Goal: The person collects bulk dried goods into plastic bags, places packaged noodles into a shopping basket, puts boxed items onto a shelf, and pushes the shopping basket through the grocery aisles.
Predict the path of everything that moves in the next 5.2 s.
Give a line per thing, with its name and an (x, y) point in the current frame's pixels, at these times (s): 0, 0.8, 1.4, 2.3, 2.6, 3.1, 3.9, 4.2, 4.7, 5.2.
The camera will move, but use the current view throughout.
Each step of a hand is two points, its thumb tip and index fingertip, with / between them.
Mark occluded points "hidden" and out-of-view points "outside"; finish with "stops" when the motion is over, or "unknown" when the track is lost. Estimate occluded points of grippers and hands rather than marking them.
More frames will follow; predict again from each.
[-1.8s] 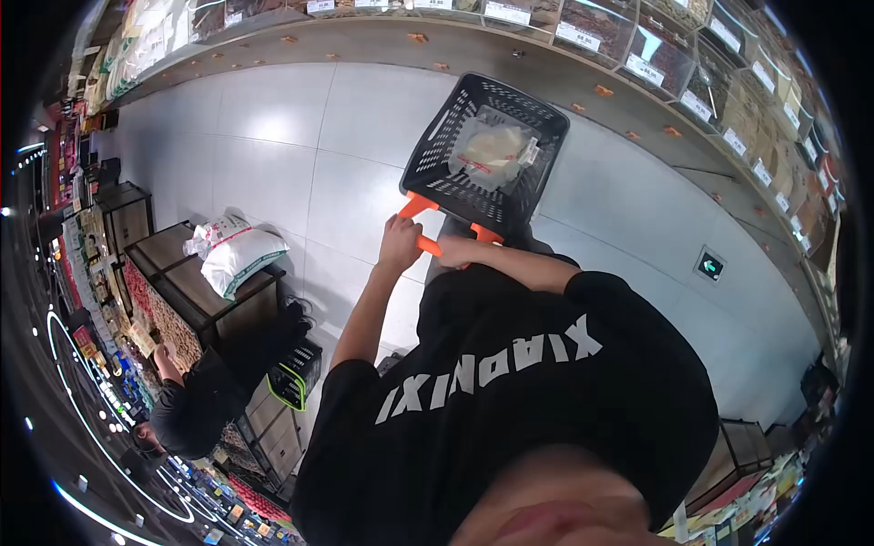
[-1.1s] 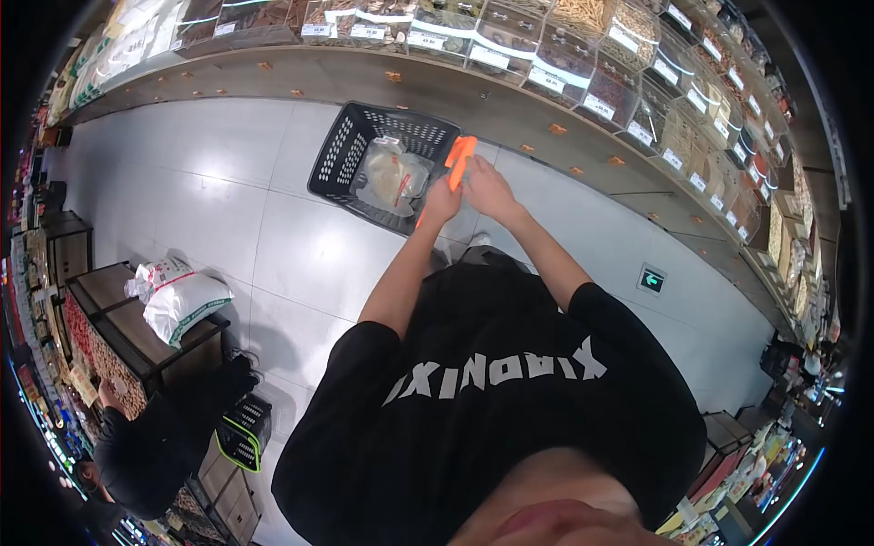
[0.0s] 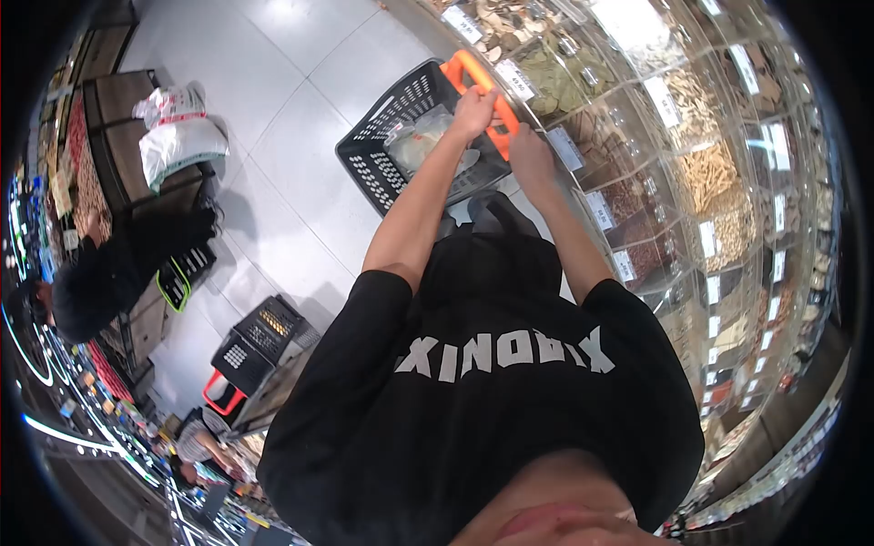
black shopping basket with orange handle: (423, 139) (401, 147) (428, 146) stops
left hand: (497, 90)/(497, 96) (389, 237)/(394, 238) (411, 157)/(402, 170) (420, 180)/(415, 179) (417, 182)/(416, 183) (411, 162)/(408, 168) (422, 173)/(419, 175) (423, 167)/(419, 171) (432, 162)/(417, 163) (436, 166)/(424, 164)
right hand: (510, 137)/(520, 136) (473, 166)/(479, 159) (444, 140)/(454, 118) (452, 131)/(454, 124) (452, 126)/(457, 121) (442, 126)/(448, 120) (448, 150)/(449, 145) (433, 167)/(429, 161) (434, 153)/(439, 144) (430, 133)/(434, 131)

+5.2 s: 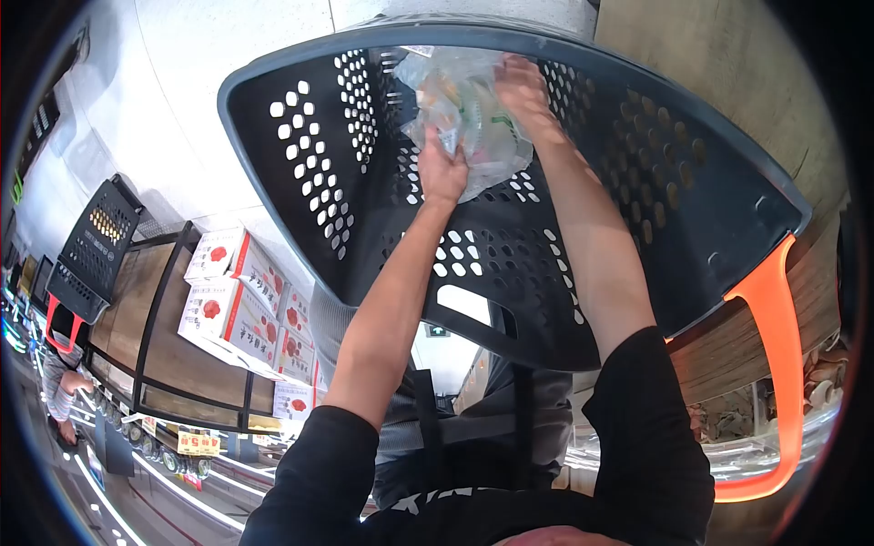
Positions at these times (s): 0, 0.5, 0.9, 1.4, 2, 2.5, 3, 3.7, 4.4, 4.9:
bagged noodles with red and green print: (468, 112) (473, 83) (490, 74) (493, 83) (489, 98) stops
clear plastic produce bag: hidden (443, 150) (487, 150) (466, 200) (449, 350) outside outside outside (606, 544) (622, 519)
left hand: (461, 149)/(439, 126) (488, 122)/(474, 92) (482, 90)/(467, 59) (473, 96)/(456, 71) (420, 168)/(412, 140) outside outside outside outside (652, 520)/(644, 523)
right hand: (496, 64)/(501, 62) (537, 100)/(542, 101) (450, 179)/(459, 162) (452, 250)/(444, 234) (430, 422)/(425, 415) outside outside outside (608, 534)/(619, 523) (610, 513)/(627, 513)

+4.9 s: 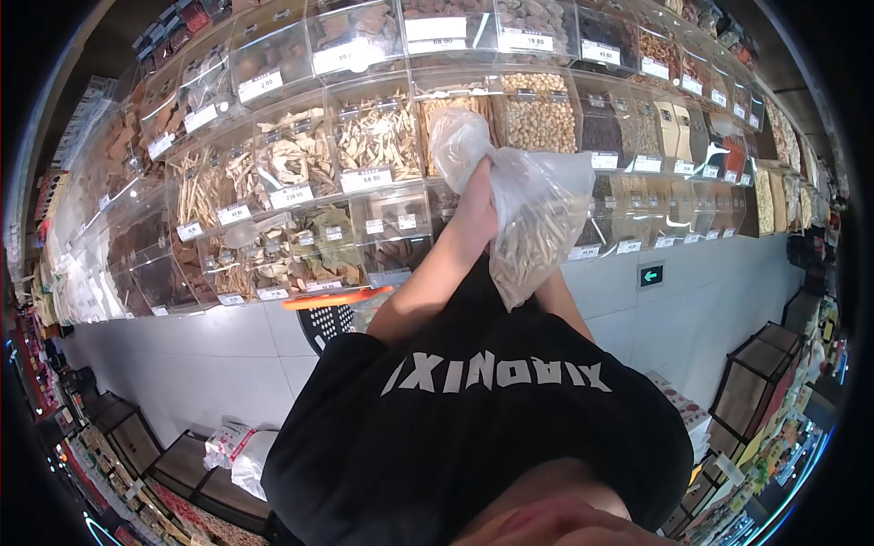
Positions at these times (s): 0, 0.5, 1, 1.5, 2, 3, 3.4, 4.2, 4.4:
clear plastic produce bag: (526, 205) (479, 161) (452, 147) (454, 151) (458, 134) (456, 82) (451, 80) (380, 181) (438, 156)
left hand: (494, 153)/(518, 153) (456, 119)/(465, 122) (426, 197)/(412, 182) (413, 181)/(406, 174) (392, 134)/(385, 131) (344, 45)/(341, 37) outside (484, 251)/(490, 238) (453, 250)/(450, 221)
right hand: (551, 209)/(515, 201) (518, 160)/(485, 151) (482, 149)/(454, 148) (506, 178)/(510, 179) (542, 104)/(542, 108) (584, 22)/(580, 24) outside (495, 105)/(495, 104) (556, 130)/(557, 124)

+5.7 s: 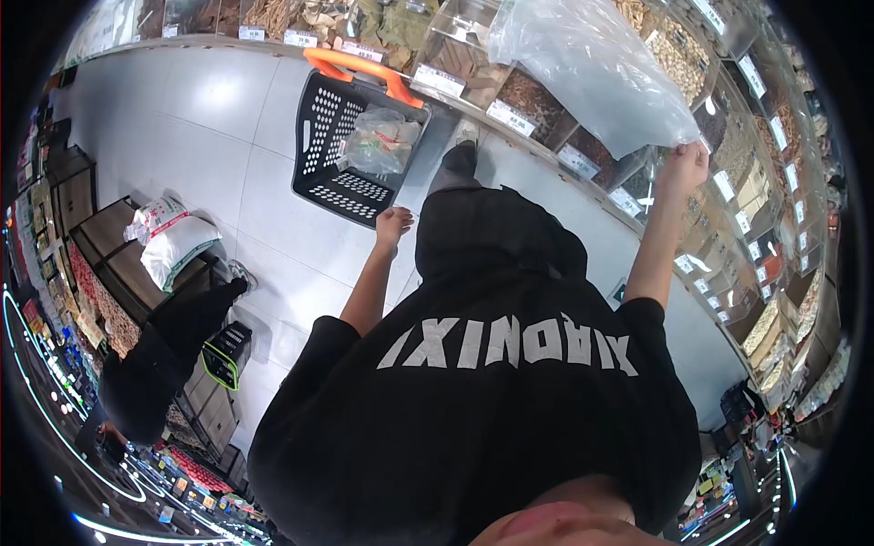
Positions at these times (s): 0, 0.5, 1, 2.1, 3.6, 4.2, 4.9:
clear plastic produce bag: (594, 68) (504, 187) (362, 266) (367, 258) (356, 306) (386, 277) (476, 131)
small dried root piece: hidden hidden hidden hidden (396, 276) (420, 247) (517, 131)
left hand: (402, 210)/(408, 211) (423, 247)/(446, 231) (351, 304)/(345, 299) (369, 277)/(369, 274) (373, 304)/(371, 306) (364, 285)/(379, 287) (530, 144)/(524, 156)
right hand: (693, 141)/(691, 138) (452, 290)/(455, 290) (442, 263)/(448, 262) (484, 145)/(487, 136) (397, 276)/(399, 273) (373, 297)/(379, 290) (510, 152)/(503, 154)

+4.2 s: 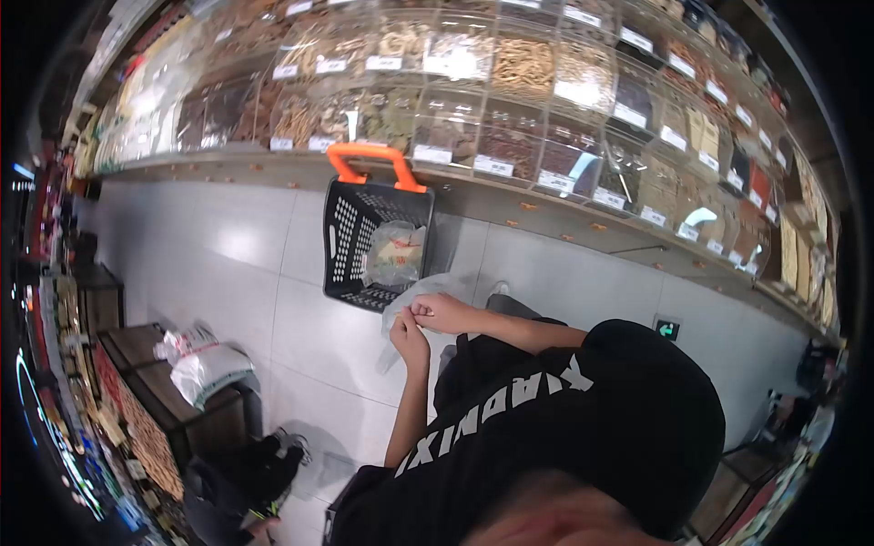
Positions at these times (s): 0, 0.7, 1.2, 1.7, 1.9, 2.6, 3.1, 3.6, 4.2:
clear plastic produce bag: (423, 300) (460, 137) (468, 141) (473, 129) (480, 124) (494, 89) (525, 96) (528, 113) (526, 118)
small dried root piece: (451, 304) (487, 134) (476, 105) hidden hidden hidden hidden hidden hidden
clear bin lid with price label: hidden hidden hidden (523, 4) (523, 4) (523, 4) (523, 4) (526, 14) (520, 60)
left hand: (404, 307)/(418, 316) (496, 132)/(498, 149) (473, 103)/(477, 116) (467, 102)/(477, 117) (471, 97)/(480, 112) (518, 133)/(520, 119) (496, 67)/(480, 51) (503, 118)/(505, 110) (496, 115)/(497, 116)
right hand: (414, 320)/(418, 315) (487, 147)/(484, 153) (478, 109)/(477, 117) (525, 64)/(527, 70) (528, 75)/(533, 77) (537, 94)/(532, 96) (547, 95)/(553, 93) (552, 17)/(561, 27) (567, 40)/(549, 46)

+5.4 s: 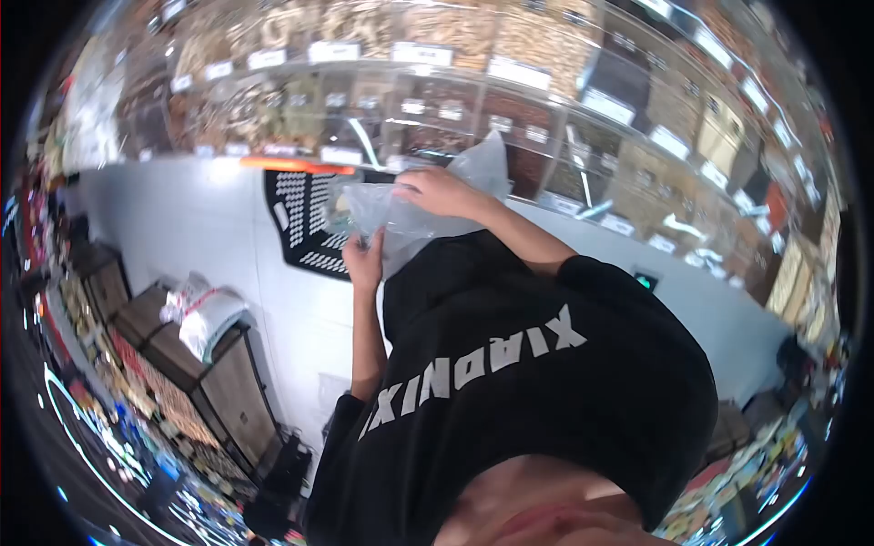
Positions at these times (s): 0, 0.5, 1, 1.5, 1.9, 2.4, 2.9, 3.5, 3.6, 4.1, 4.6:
black shopping basket with orange handle: (321, 221) (321, 221) (305, 225) (295, 251) (296, 251) (257, 292) (261, 283) (270, 274) (266, 283) (244, 304) (257, 295)
clear plastic produce bag: (417, 207) (369, 256) (313, 318) (273, 299) (239, 312) (272, 243) (276, 211) (221, 231) (216, 269) (277, 296) (302, 290)
left hand: (389, 229)/(383, 228) (362, 302)/(358, 306) (324, 333)/(325, 331) (279, 297)/(277, 297) (246, 352)/(243, 337) (303, 280)/(311, 275) (321, 253)/(318, 260) (325, 300)/(325, 308) (315, 303)/(314, 309) (277, 327)/(285, 316) (315, 319)/(316, 322)
right hand: (408, 193)/(413, 190) (353, 210)/(354, 202) (272, 180)/(277, 160) (297, 215)/(304, 204) (284, 247)/(305, 237) (237, 199)/(263, 201) (264, 185)/(265, 181) (225, 235)/(222, 231) (218, 260)/(215, 261) (254, 270)/(262, 263) (270, 257)/(263, 240)

